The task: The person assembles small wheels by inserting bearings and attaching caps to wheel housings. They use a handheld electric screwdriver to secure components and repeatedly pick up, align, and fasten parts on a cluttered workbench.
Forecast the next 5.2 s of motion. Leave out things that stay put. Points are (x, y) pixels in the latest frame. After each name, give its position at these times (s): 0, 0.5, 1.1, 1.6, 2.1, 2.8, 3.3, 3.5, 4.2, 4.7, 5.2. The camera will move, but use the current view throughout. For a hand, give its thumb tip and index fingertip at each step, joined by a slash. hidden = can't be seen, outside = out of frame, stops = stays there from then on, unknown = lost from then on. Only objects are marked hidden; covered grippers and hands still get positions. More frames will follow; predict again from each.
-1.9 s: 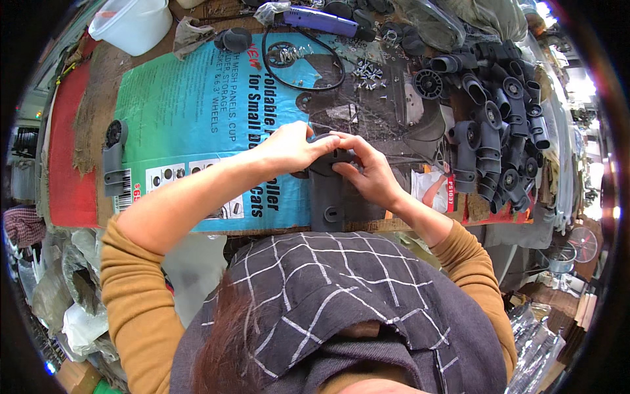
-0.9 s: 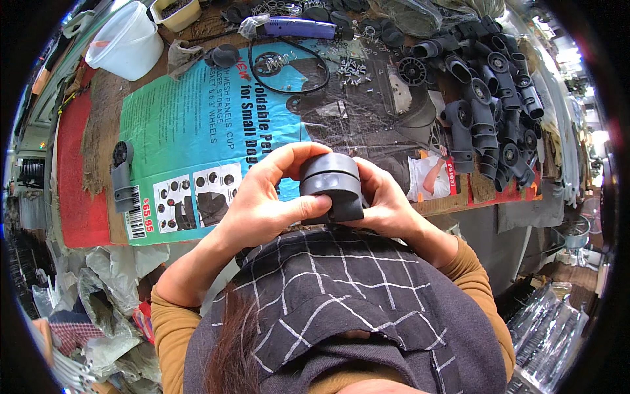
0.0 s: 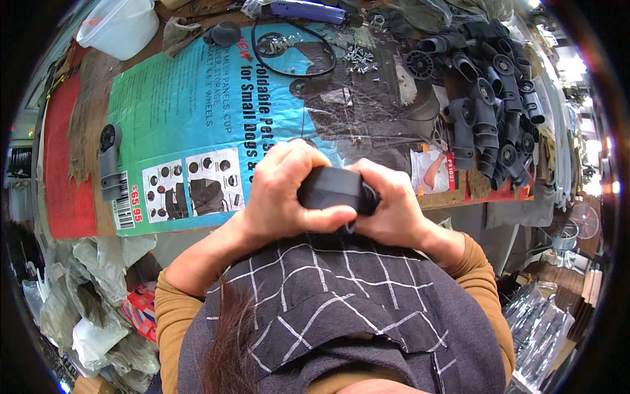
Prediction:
dark grey plastic wheel housing: (343, 192) (308, 138) (311, 160) (317, 158) (314, 164) (317, 157) (318, 158) (316, 158) (319, 164) stops
purple electric screwdriver: (303, 11) (303, 11) (303, 11) (303, 11) (303, 11) (303, 11) (303, 11) (299, 11) (410, 56) (428, 77) (416, 90)
small silver screw: hidden hidden hidden hidden hidden (372, 82) (331, 130) (332, 130) (331, 128) (331, 126) (321, 131)
left hand: (348, 210)/(321, 163) (317, 125)/(297, 101) (327, 144)/(311, 116) (333, 140)/(317, 113) (331, 138)/(308, 104) (332, 134)/(311, 107) (331, 137)/(322, 131) (332, 135)/(323, 130) stops
right hand: (338, 210)/(340, 174) (312, 166)/(311, 142) (351, 80)/(352, 80) (384, 41)/(387, 42) (316, 129)/(315, 125) (369, 85)/(374, 84) (318, 25)/(320, 12) (316, 22)/outside (384, 59)/(412, 36) (492, 87)/(437, 33) (478, 118)/(422, 40)

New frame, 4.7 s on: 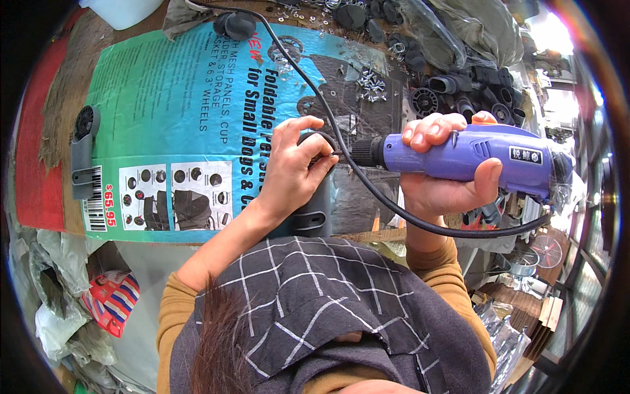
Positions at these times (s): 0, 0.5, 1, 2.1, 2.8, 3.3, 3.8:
dark grey plastic wheel housing: (313, 192) (310, 192) (309, 190) (308, 187) (324, 134) (443, 169) hidden
dark grey plastic wheel housing: (83, 151) (83, 151) (83, 151) (83, 151) (83, 151) (88, 144) (315, 181)
purple electric screwdriver: (463, 156) (454, 173) (437, 174) (453, 62) (302, 26) stops
left hand: (330, 161)/(325, 155) (328, 163)/(324, 152) (323, 161)/(323, 147) (332, 154)/(324, 128) (325, 93)/(311, 70) (96, 125)/(74, 100) (334, 151)/(304, 111)
right hand: (511, 179)/(480, 110) (497, 213)/(470, 119) (465, 227)/(452, 116) (473, 52)/(435, 9) (302, 164)/(339, 102) (427, 170)/(454, 161) (392, 51)/(402, 47)

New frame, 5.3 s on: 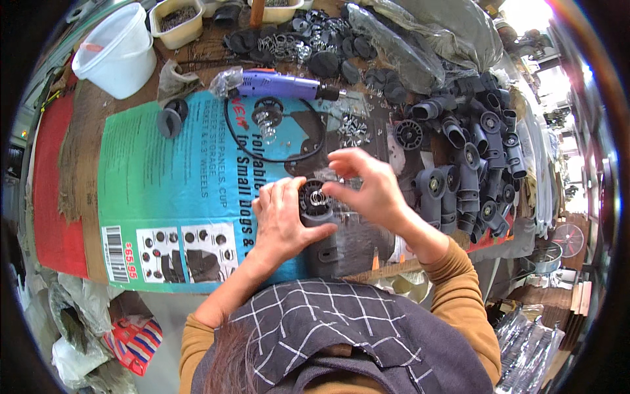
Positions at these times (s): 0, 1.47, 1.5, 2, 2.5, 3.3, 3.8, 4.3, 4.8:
dark grey round slotted cap: hidden hidden hidden (336, 145) (314, 205) (297, 239) (149, 352) hidden hidden
small metal coil spring: (318, 198) (311, 222) (312, 221) (316, 192) stops
left hand: (329, 228)/(299, 179) (323, 247)/(291, 201) (324, 247)/(291, 201) (323, 204)/(299, 166) (294, 191)/(305, 179) (301, 246)/(294, 210) (144, 365)/(144, 354) (126, 303)/(121, 299) (327, 221)/(300, 158)
right hand: (327, 184)/(334, 159) (385, 22)/(393, 24) (383, 21)/(392, 22) (342, 168)/(359, 142) (326, 227)/(335, 179) (305, 271)/(317, 238) (263, 266)/(257, 259) (282, 261)/(279, 255) (387, 81)/(387, 79)

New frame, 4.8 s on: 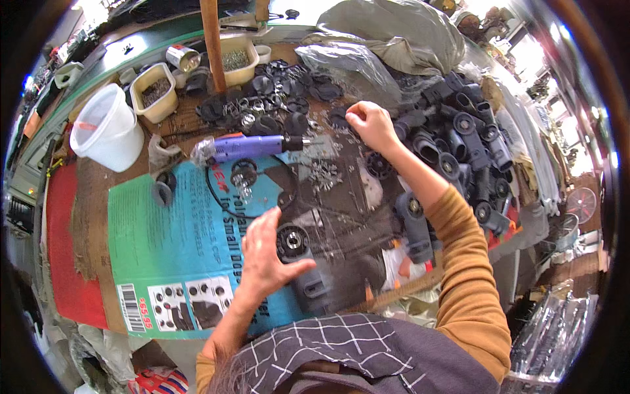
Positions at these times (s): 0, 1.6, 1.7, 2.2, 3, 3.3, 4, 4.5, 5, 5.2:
dark grey plastic wheel housing: (303, 268) (303, 268) (303, 268) (306, 280) (314, 285) (316, 285) (286, 285) (296, 287) (305, 279) (304, 280)
dark grey round slotted cap: hidden (313, 252) (343, 242) (303, 244) (315, 256) (319, 253) hidden hidden hidden hidden
left hand: (312, 263)/(277, 210) (304, 242)/(302, 227) (293, 252)/(271, 221) (310, 275)/(280, 230) (315, 240)/(291, 246) (321, 255)/(313, 239) (292, 282)/(261, 245) (307, 269)/(286, 243) (318, 265)/(305, 239) (317, 266)/(305, 239)
right hand: (349, 116)/(350, 114) (334, 259)/(323, 234) (352, 255)/(353, 233) (314, 254)/(307, 232) (317, 262)/(311, 244) (327, 280)/(316, 239) (291, 278)/(292, 264) (299, 255)/(297, 254) (335, 147)/(337, 144) (335, 151)/(338, 148)

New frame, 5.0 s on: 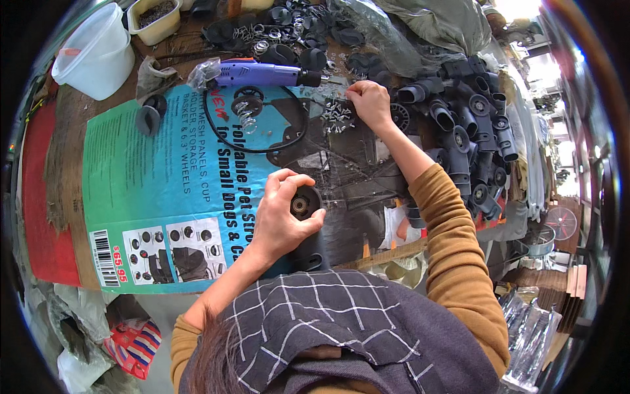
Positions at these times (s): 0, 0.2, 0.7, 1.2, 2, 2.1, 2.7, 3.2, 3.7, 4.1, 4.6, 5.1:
purple electric screwdriver: (258, 75) (258, 75) (258, 75) (258, 75) (258, 75) (258, 75) (276, 52) (435, 155) (429, 190) (428, 202) (414, 214) (403, 222)
small silver screw: hidden hidden hidden (354, 127) (314, 199) (311, 200) (319, 198) (318, 195) (318, 194) (317, 197) (308, 199) hidden
left hand: (319, 213)/(309, 183) (318, 214)/(309, 183) (318, 210)/(299, 174) (322, 206)/(300, 178) (320, 205)/(306, 189) (317, 205)/(309, 195) (318, 202)/(314, 195) (317, 198)/(312, 191) (317, 200)/(312, 192) (319, 201)/(311, 194) (315, 206)/(306, 194) (314, 202)/(308, 174)
right hand: (348, 93)/(349, 91) (346, 97)/(349, 95) (312, 198)/(315, 193) (354, 129)/(360, 130) (318, 197)/(327, 193) (315, 204)/(324, 199) (285, 80)/(294, 43) (443, 146)/(428, 107) (476, 205)/(436, 135) (465, 231)/(432, 147) (437, 249)/(408, 154) (391, 259)/(374, 156)

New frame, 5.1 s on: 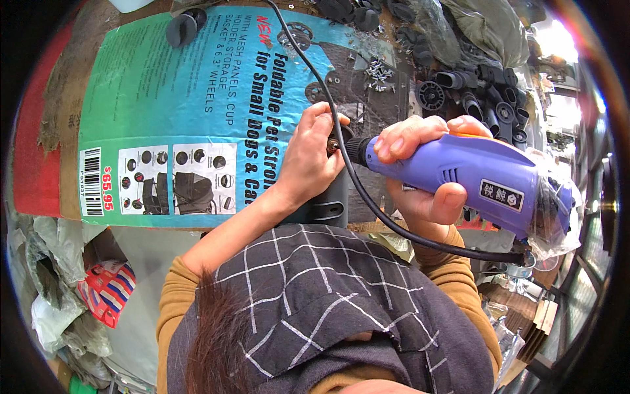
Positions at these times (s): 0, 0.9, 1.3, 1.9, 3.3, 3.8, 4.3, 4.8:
dark grey plastic wheel housing: (330, 179) (327, 157) (243, 172) (226, 188) (233, 161) stops
purple electric screwdriver: (465, 175) (483, 49) (255, 34) (81, 94) hidden (108, 97) stops
white woven sack of plastic parts: hidden hidden hidden hidden (347, 268) (347, 268) (352, 267) (379, 267)
left hand: (341, 151)/(343, 121) (336, 111)/(330, 90) (256, 113)/(262, 99) (231, 151)/(225, 127) (274, 194)/(336, 177) (310, 232)/(329, 221) (338, 256)/(315, 244) (332, 241)/(323, 226)
right hand: (462, 204)/(447, 108) (460, 24)/(452, 27) (263, 62)/(285, 25) (112, 92)/(106, 64) (217, 350)/(216, 356) (331, 301)/(332, 304) (354, 293)/(355, 295) (399, 278)/(409, 273)

